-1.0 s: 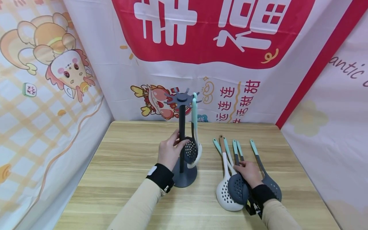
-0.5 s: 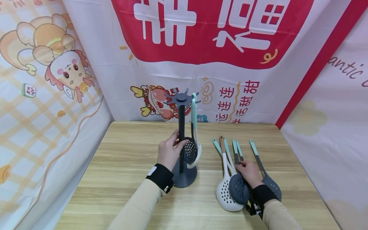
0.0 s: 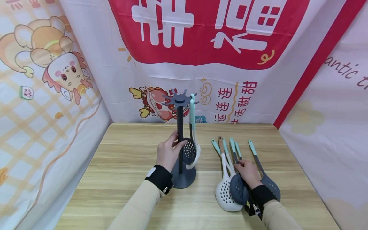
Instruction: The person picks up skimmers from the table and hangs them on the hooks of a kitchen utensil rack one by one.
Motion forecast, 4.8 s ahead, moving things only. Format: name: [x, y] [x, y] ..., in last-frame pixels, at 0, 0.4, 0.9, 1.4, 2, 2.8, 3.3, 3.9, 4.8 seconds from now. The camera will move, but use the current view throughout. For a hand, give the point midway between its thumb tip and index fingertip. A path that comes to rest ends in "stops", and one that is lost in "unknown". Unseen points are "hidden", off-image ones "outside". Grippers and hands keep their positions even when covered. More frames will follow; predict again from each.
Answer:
gray skimmer with mint handle: [237, 169] [236, 166] [234, 156] [229, 151] [220, 144] [215, 143] [213, 144] [212, 146] [208, 151]
right hand: [234, 162] [231, 158] [230, 150] [226, 147] [216, 141] [211, 142] [210, 145] [210, 150] [206, 159]

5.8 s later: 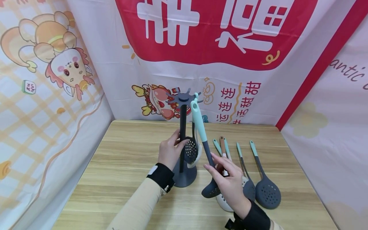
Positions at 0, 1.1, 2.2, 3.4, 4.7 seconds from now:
gray skimmer with mint handle: [208, 150] [205, 151] [199, 145] [195, 141] [191, 138]
right hand: [206, 159] [204, 159] [198, 155] [192, 148] [197, 147]

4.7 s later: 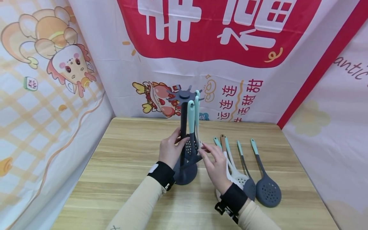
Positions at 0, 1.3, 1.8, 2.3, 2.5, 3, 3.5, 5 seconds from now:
white skimmer with wooden handle: [228, 171] [226, 167] [226, 168] [226, 168] [226, 168] [226, 168] [226, 168] [230, 162]
right hand: [198, 146] [220, 157] [221, 159] [219, 163] [219, 163] [220, 163] [220, 162] [226, 154]

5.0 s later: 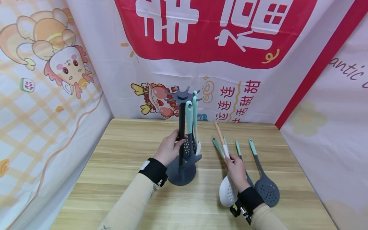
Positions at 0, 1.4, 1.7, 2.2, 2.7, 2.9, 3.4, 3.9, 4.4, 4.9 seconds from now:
white skimmer with wooden handle: [229, 162] [229, 150] [231, 148] [230, 146] [227, 144] [225, 142] [216, 144] [213, 145] stops
right hand: [225, 155] [226, 147] [228, 147] [227, 145] [224, 146] [222, 146] [215, 150] [213, 150] stops

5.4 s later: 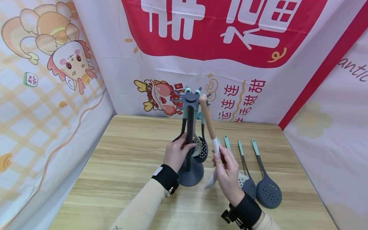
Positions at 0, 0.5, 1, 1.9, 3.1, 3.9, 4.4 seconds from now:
white skimmer with wooden handle: [216, 142] [214, 139] [213, 138] [210, 137] stops
right hand: [213, 149] [211, 146] [209, 144] [206, 142] [208, 145] [225, 151] [232, 153]

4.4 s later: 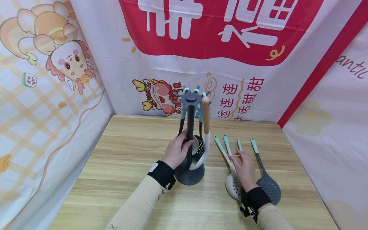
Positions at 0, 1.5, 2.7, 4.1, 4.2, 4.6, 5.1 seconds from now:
gray skimmer with mint handle: [241, 149] [245, 166] [245, 167] [244, 165] [244, 165] [243, 163] [242, 161]
right hand: [230, 152] [235, 163] [238, 165] [238, 161] stops

